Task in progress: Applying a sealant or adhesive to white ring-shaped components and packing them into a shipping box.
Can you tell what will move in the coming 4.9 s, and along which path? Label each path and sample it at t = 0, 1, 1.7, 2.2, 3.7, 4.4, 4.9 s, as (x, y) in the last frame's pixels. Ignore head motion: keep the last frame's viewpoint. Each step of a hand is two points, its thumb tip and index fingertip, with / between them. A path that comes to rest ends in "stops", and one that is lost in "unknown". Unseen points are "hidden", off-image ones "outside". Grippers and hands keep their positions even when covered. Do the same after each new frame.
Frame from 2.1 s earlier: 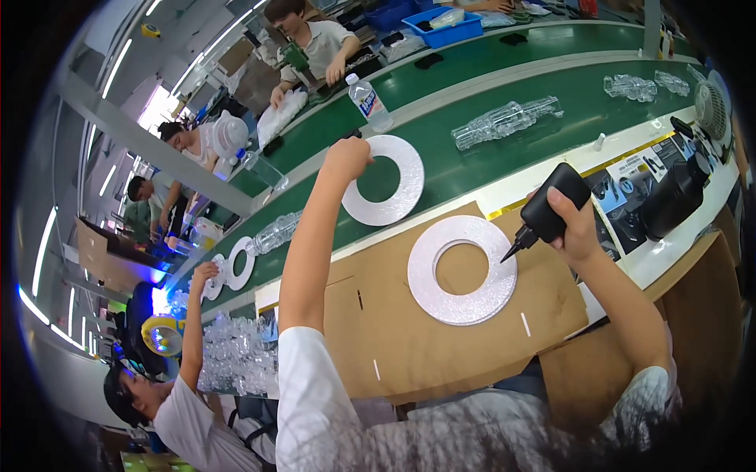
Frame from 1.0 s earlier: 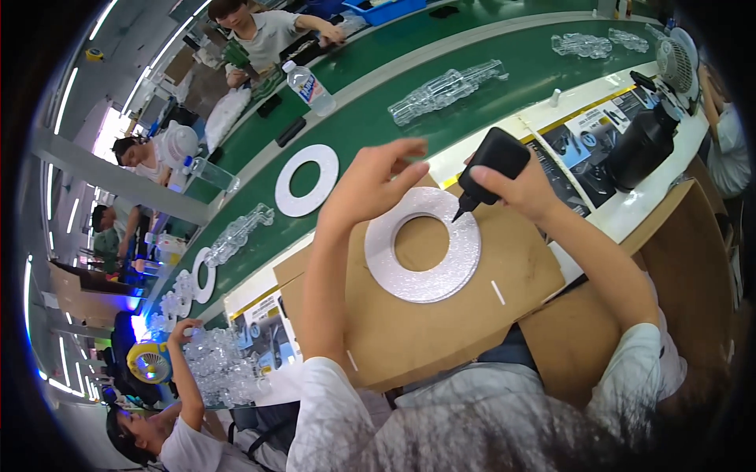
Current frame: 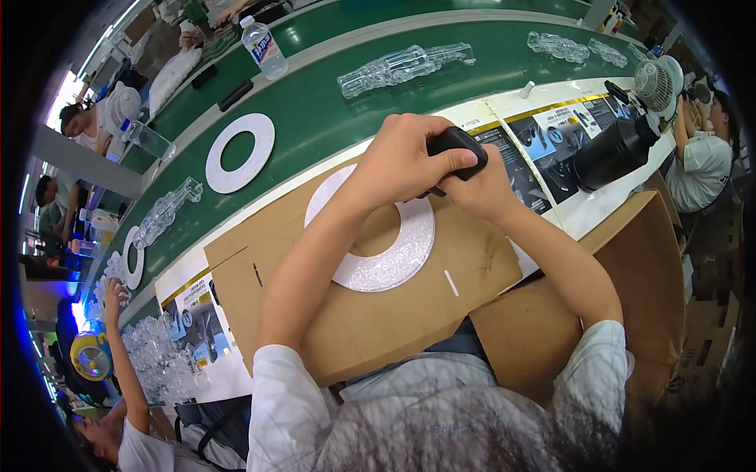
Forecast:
black glue squeeze bottle: (455, 157) (449, 165) (459, 158) (459, 158) (457, 152) (472, 134) (463, 134)
clear plastic toy gun shell: (403, 70) (403, 70) (403, 70) (403, 70) (403, 70) (392, 70) (334, 86)
left hand: (464, 160)/(454, 148) (460, 177)/(454, 161) (467, 169)/(463, 155) (466, 170)/(458, 153) (461, 169)/(466, 136) (354, 100)/(358, 63) (294, 122)/(304, 80)
right hand: (434, 175)/(431, 157) (434, 190)/(431, 170) (444, 184)/(443, 161) (445, 185)/(445, 164) (439, 179)/(439, 153) (450, 139)/(450, 129) (442, 136)/(438, 126)

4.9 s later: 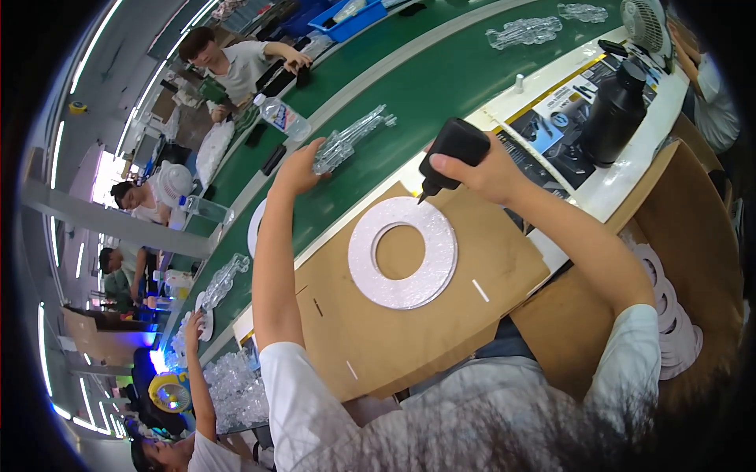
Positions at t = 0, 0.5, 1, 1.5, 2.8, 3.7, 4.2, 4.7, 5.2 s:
black glue squeeze bottle: (454, 156) (452, 151) (469, 169) (445, 173) (463, 203) (470, 192) (466, 198) (464, 194) (476, 177)
white ring: (402, 253) (402, 253) (402, 253) (415, 255) (431, 268) (435, 269) stops
clear plastic toy gun shell: (348, 139) (338, 150) (342, 150) (283, 207) stops
left hand: (326, 176)/(323, 138) (314, 189)/(315, 148) (339, 181)/(323, 152) (411, 230)/(405, 206) (444, 233)/(441, 213) (452, 234)/(449, 211) stops
right hand: (434, 165)/(432, 155) (435, 156)/(433, 152) (464, 144)/(444, 143) (457, 123)/(428, 146) (466, 145)/(470, 190) (472, 124)/(474, 175) (475, 149)/(474, 183) (468, 141)/(469, 179) (480, 123)/(478, 163)

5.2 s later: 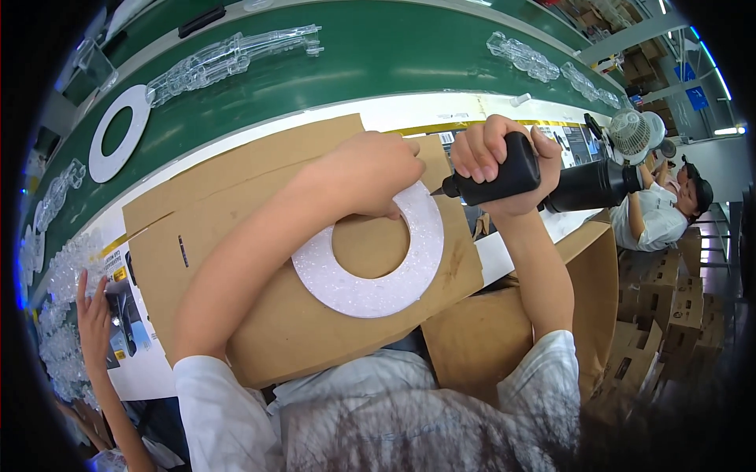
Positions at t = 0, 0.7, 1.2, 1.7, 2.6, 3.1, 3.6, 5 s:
black glue squeeze bottle: (496, 172) (501, 168) (498, 174) (496, 176) (496, 180) (512, 170) (515, 171) (494, 183)
white ring: (369, 244) (369, 242) (367, 240) (367, 239) (374, 217) (373, 210) (373, 193) (372, 193)
left hand: (391, 209)/(392, 179) (387, 211)/(393, 178) (385, 208)/(387, 176) (387, 204)/(386, 174) (378, 178)/(369, 155) (371, 175)/(360, 151) (361, 162)/(341, 141) (360, 159)/(341, 140)
right hand: (543, 129)/(509, 160) (545, 118)/(514, 153) (534, 126)/(503, 162) (530, 131)/(499, 165) (536, 129)/(503, 168) (550, 119)/(523, 156) (556, 122)/(529, 160) (536, 142)/(500, 174)

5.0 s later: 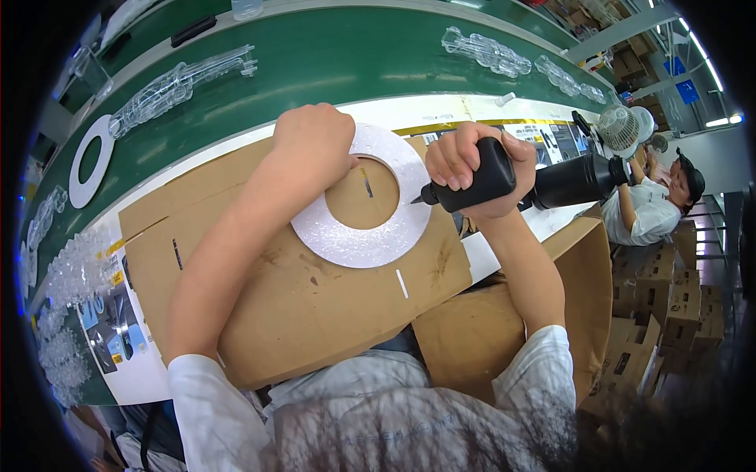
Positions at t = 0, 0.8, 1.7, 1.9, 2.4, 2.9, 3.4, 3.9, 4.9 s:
black glue squeeze bottle: (476, 177) (485, 172) (482, 171) (485, 165) (462, 194) (464, 188) (469, 198) (465, 196) (476, 166)
white ring: (360, 195) (355, 185) (358, 184) (358, 184) (357, 185) (356, 185) (356, 185) (354, 182) (267, 75)
left hand: (348, 162)/(329, 145) (323, 151)/(318, 144) (333, 155)/(315, 143) (326, 151)/(319, 144) (332, 152)/(317, 142) (333, 154)/(317, 143) (317, 148)/(319, 145) (332, 152)/(314, 142) (272, 51)/(271, 41)
right hand: (515, 135)/(482, 167) (519, 129)/(490, 162) (513, 130)/(483, 159) (514, 121)/(486, 152) (508, 150)/(473, 183) (508, 140)/(478, 177) (503, 134)/(474, 190) (491, 138)/(466, 189) (513, 114)/(494, 150)

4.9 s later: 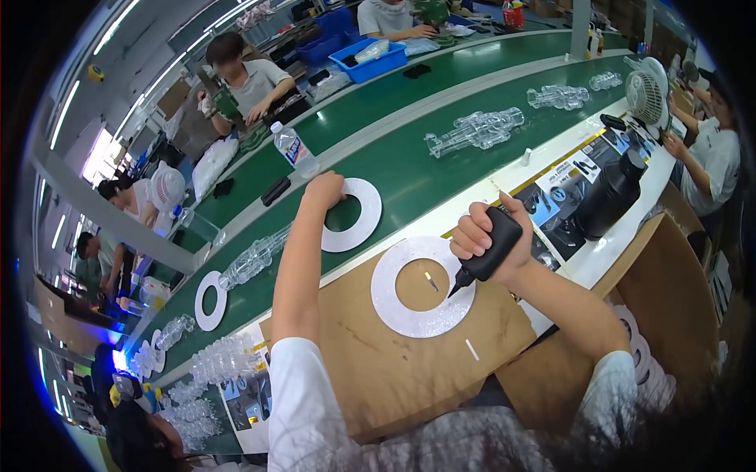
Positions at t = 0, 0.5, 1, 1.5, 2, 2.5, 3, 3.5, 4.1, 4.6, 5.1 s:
black glue squeeze bottle: (488, 248) (482, 245) (487, 235) (489, 243) (488, 236) (490, 233) (487, 240) (481, 261) (478, 258) (457, 224) (455, 218)
clear plastic toy gun shell: (476, 131) (476, 131) (476, 131) (477, 132) (442, 150) (443, 163) (407, 185) stops
left hand: (341, 196)/(336, 188) (359, 196)/(368, 181) (413, 257)/(397, 236) (436, 159)/(429, 136) (384, 182)/(377, 166) (385, 196)/(374, 175) (417, 266)/(400, 237) (418, 266)/(402, 242) (419, 258)/(403, 235) (469, 231)/(447, 209) (471, 213)/(450, 207)
right hand: (502, 190)/(495, 230) (498, 190)/(491, 227) (503, 181)/(492, 216) (505, 186)/(495, 224) (501, 181)/(491, 219) (505, 177)/(493, 212) (496, 190)/(489, 226) (487, 211)/(481, 250) (485, 207)/(477, 246) (473, 195)/(441, 193) (446, 249)/(446, 226)

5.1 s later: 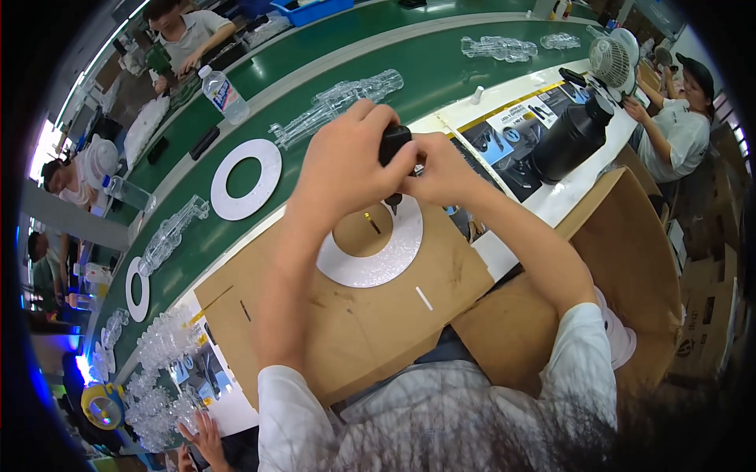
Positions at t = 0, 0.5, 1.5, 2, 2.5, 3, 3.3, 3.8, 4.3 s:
black glue squeeze bottle: (395, 153) hidden hidden hidden (411, 210) (414, 211) (411, 212) (407, 215) (404, 236)
left hand: (414, 146)/(388, 139) (427, 125)/(408, 141) (423, 133)/(404, 145) (432, 136)/(408, 142) (429, 143)/(409, 146) (421, 145)/(407, 149) (420, 144)/(406, 148) (428, 149)/(409, 151) (419, 169)/(396, 172)
right hand: (385, 191)/(384, 165) (383, 202)/(371, 173) (381, 200)/(370, 181) (381, 196)/(371, 177) (393, 202)/(388, 178) (395, 205)/(385, 181) (394, 205)/(384, 182) (392, 208)/(387, 187) (390, 232)/(383, 213)

